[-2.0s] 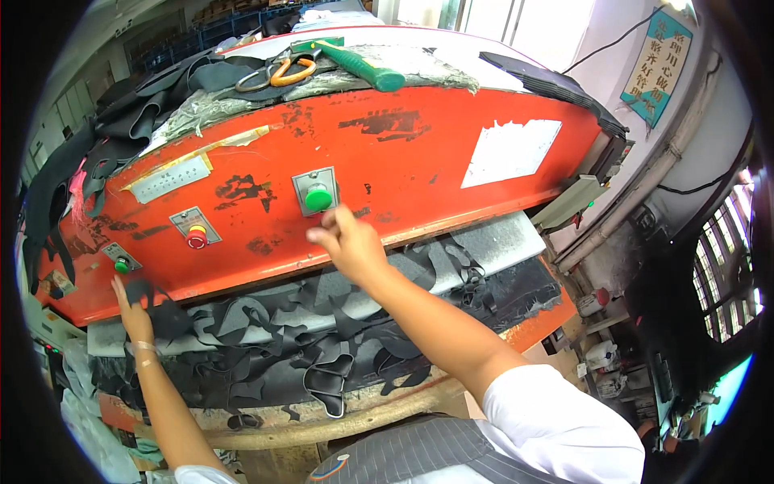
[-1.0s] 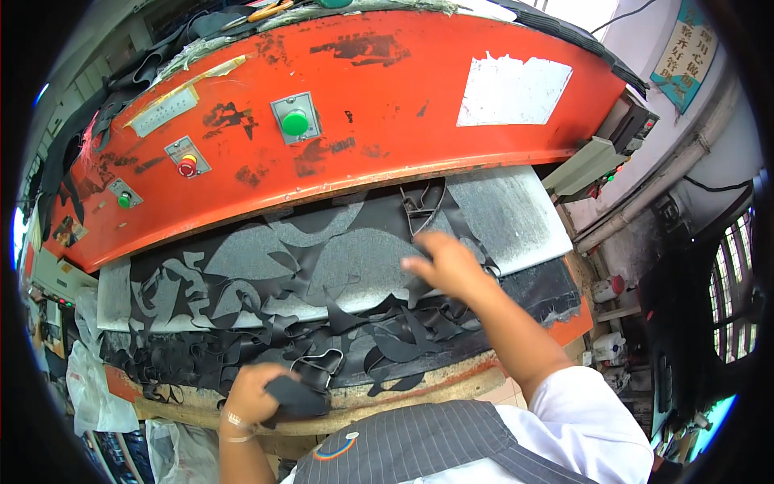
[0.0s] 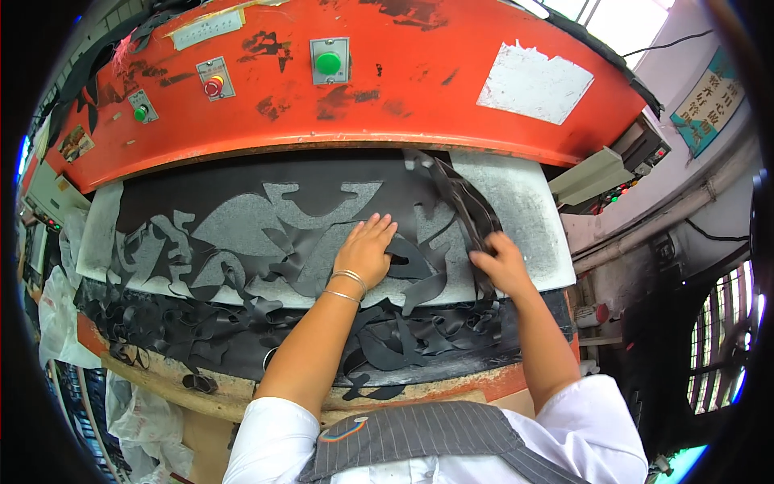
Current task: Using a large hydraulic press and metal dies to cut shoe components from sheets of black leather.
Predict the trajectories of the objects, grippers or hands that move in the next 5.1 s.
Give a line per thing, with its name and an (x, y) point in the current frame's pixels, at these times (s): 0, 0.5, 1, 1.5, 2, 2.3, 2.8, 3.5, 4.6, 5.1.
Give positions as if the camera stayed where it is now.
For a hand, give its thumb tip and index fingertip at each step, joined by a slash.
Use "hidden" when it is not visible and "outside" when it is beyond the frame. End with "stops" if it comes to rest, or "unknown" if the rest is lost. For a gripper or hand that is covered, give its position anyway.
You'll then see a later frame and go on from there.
large arch-shaped metal die: (469, 218) (423, 205) (358, 167) (372, 162) (373, 163) (375, 162) (373, 165) (313, 188) hidden (364, 184)
cut black leather pieces: (406, 259) (344, 255) (308, 204) (304, 212) (304, 213) (303, 212) (306, 214) (145, 192) (272, 428) (265, 421)
sliding press table with white cutting board: (321, 290) (321, 290) (321, 290) (321, 290) (321, 290) (321, 290) (321, 290) (321, 290) (278, 300) (280, 290)
left hand: (383, 253)/(395, 224) (334, 240)/(341, 228) (294, 201)/(291, 188) (285, 198)/(288, 191) (287, 196)/(288, 188) (285, 195)/(287, 187) (285, 199)/(289, 189) (134, 193)/(136, 181) (268, 409)/(260, 409) (265, 409)/(255, 411)
right hand: (475, 258)/(487, 255) (464, 257)/(464, 235) (402, 201)/(397, 182) (420, 201)/(420, 168) (422, 196)/(423, 165) (434, 199)/(426, 163) (424, 198)/(423, 168) (341, 151)/(359, 129) (353, 430)/(353, 407) (349, 202)/(358, 191)

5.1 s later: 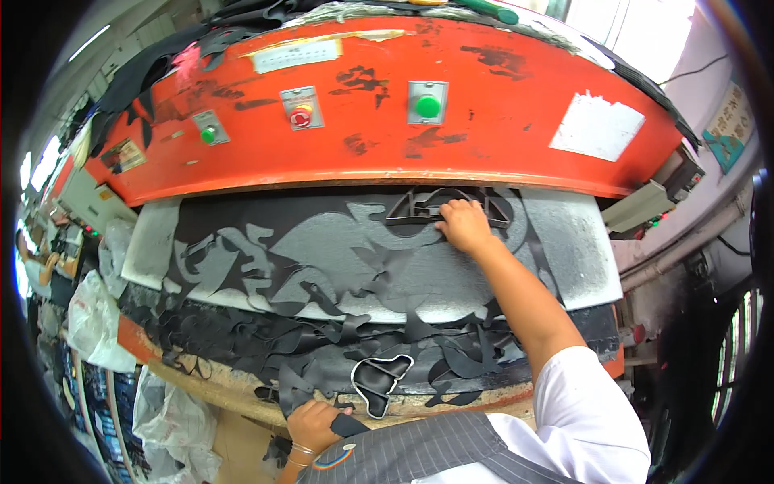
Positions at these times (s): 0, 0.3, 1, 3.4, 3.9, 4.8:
large arch-shaped metal die: (445, 207) (460, 222) (509, 345) hidden (464, 363) (464, 363)
small oval metal die: hidden hidden hidden (281, 430) (405, 298) (467, 242)
cut black leather pieces: (348, 425) (352, 430) hidden outside hidden hidden
left hand: (349, 413)/(339, 416) (350, 413)/(342, 414) (511, 336)/(526, 349) outside (250, 379)/(249, 372) (215, 271)/(216, 275)
right hand: (438, 223)/(446, 214) (463, 243)/(464, 236) (535, 386)/(526, 375) (295, 435)/(290, 423) (409, 315)/(412, 292) (460, 248)/(477, 214)

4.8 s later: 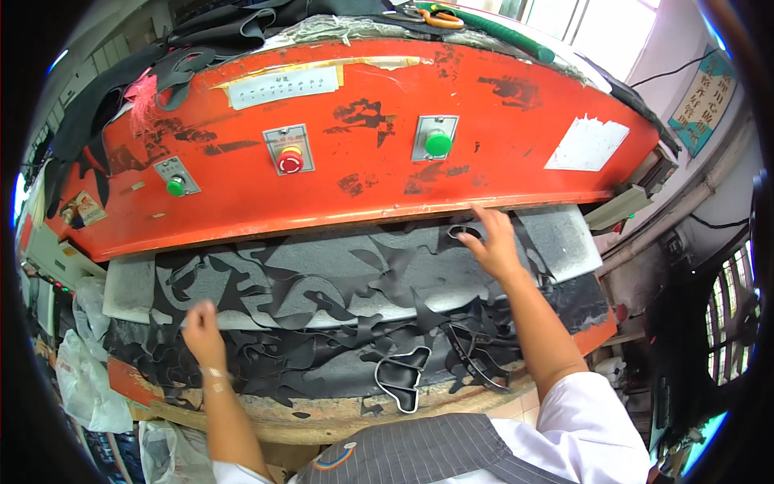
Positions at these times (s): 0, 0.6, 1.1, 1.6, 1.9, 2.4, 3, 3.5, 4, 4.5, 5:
small oval metal die: (464, 232) hidden hidden (454, 222) (481, 216) (473, 182) hidden hidden hidden hidden hidden
black leather sheet with cutouts: (339, 276) (339, 276) (339, 276) (339, 276) (339, 276) (339, 276) (339, 276) (339, 276) (323, 265) (299, 260) (311, 262)
sliding press table with white cutting board: (351, 321) (351, 321) (395, 306) (386, 296) (375, 305) (375, 305) (375, 305) (348, 317) (311, 330) stops
left hand: (206, 304)/(208, 309) (319, 405)/(312, 410) (333, 408)/(326, 408) (334, 399)/(335, 394) (337, 411)/(338, 407) (341, 403)/(332, 409) (187, 184)/(160, 174) (365, 428)/(359, 425) (367, 433)/(360, 435) (224, 315)/(217, 304) (254, 347)/(240, 337)
right hand: (458, 239)/(471, 204) (425, 414)/(434, 390) (438, 401)/(439, 386) (450, 240)/(457, 221) (474, 234)/(479, 219) (469, 193)/(482, 181) (417, 132)/(438, 127) (498, 221)/(502, 221) (484, 185)/(503, 186) (484, 184)/(507, 188) (468, 172)/(492, 184)

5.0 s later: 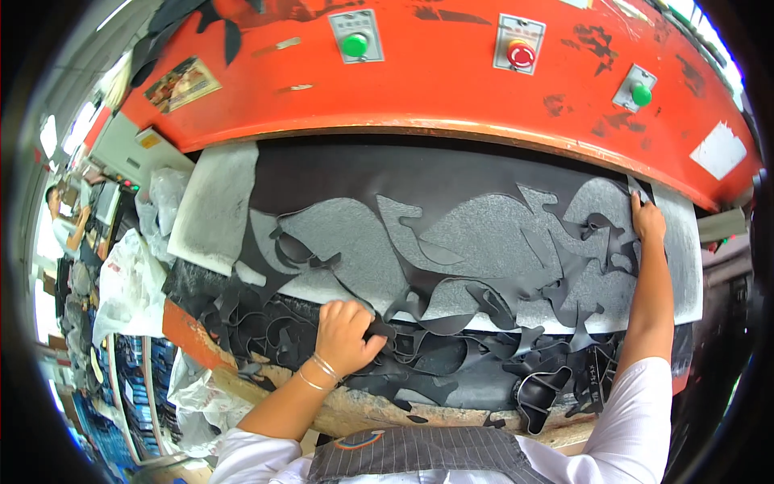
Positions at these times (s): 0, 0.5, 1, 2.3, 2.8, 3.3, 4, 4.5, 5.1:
small oval metal die: hidden hidden hidden (638, 213) (638, 213) (638, 213) (638, 213) (638, 213) (598, 213)
green-handled hammer: hidden hidden hidden hidden hidden (665, 261) (659, 287) hidden hidden
black leather sheet with cutouts: (453, 236) (446, 232) (449, 233) (467, 216) stops
left hand: (387, 334)/(372, 319) (396, 363)/(376, 338) (394, 365)/(372, 344) (382, 332)/(357, 304) (378, 325)/(358, 301) (375, 329)/(362, 300) (377, 326)/(360, 294) (381, 332)/(366, 298) (385, 354)/(373, 323)
right hand: (636, 195)/(647, 213) (649, 198)/(653, 204) (646, 198)/(649, 203) (719, 126)/(712, 130) (710, 83)/(699, 84) (642, 302)/(637, 312) (645, 300)/(632, 307) unknown

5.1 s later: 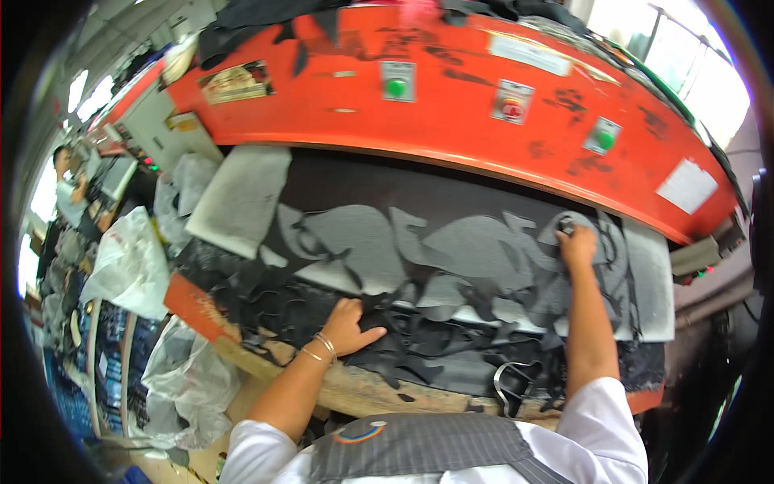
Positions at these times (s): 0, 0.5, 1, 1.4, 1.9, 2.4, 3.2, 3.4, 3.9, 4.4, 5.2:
small oval metal die: (566, 226) (327, 238) (251, 235) (255, 233) (246, 244) (250, 234) (256, 219) hidden hidden hidden hidden
black leather sheet with cutouts: (441, 236) (441, 236) (441, 236) (441, 236) (441, 236) (441, 236) (441, 236) (441, 236) (441, 236) (441, 236) (464, 246)
sliding press table with white cutting board: (423, 302) (423, 302) (423, 302) (423, 302) (423, 302) (423, 302) (371, 291) (390, 279) (427, 306) stops
left hand: (379, 331)/(370, 304) (261, 243)/(262, 231) (260, 243)/(251, 217) (261, 239)/(257, 217) (326, 260)/(332, 249) (320, 326)/(316, 323) (287, 353)/(279, 348) (289, 325)/(282, 325) (279, 307)/(279, 306) (376, 244)/(375, 237) (433, 202)/(433, 187)
right hand: (560, 232)/(576, 227) (346, 258)/(355, 236) (271, 255)/(278, 234) (273, 253)/(276, 227) (632, 236)/(646, 242) (666, 238)/(667, 251) (254, 222)/(274, 218) (257, 209)/(276, 207) (301, 303)/(314, 291) (561, 259)/(571, 252) (629, 271)/(631, 266)

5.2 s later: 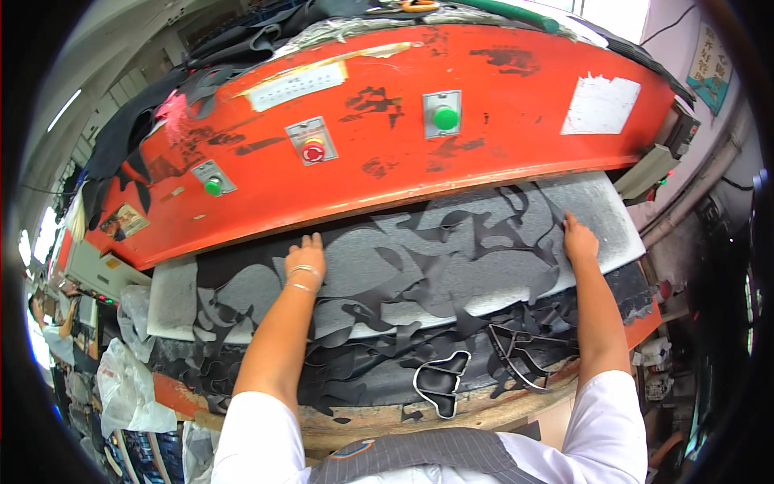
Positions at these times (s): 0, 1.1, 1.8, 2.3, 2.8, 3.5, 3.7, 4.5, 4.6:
large arch-shaped metal die: (532, 356) (532, 356) (525, 360) (421, 383) (236, 301) (247, 299) (247, 301) hidden hidden
black leather sheet with cutouts: (387, 266) (381, 284) (343, 285) stops
left hand: (311, 251)/(308, 236) (335, 362)/(313, 328) (271, 332)/(268, 308) (219, 316)/(215, 298) (215, 322)/(210, 310) (212, 301)/(205, 280) (210, 301)/(202, 280) (221, 331)/(228, 325) (216, 315)/(222, 312)
right hand: (562, 221)/(565, 214) (584, 295)/(592, 269) (525, 411)/(543, 375) (398, 445)/(416, 426) (235, 334)/(237, 312) (262, 325)/(266, 303) (261, 326)/(265, 307) (543, 203)/(586, 203) (539, 196)/(588, 196)

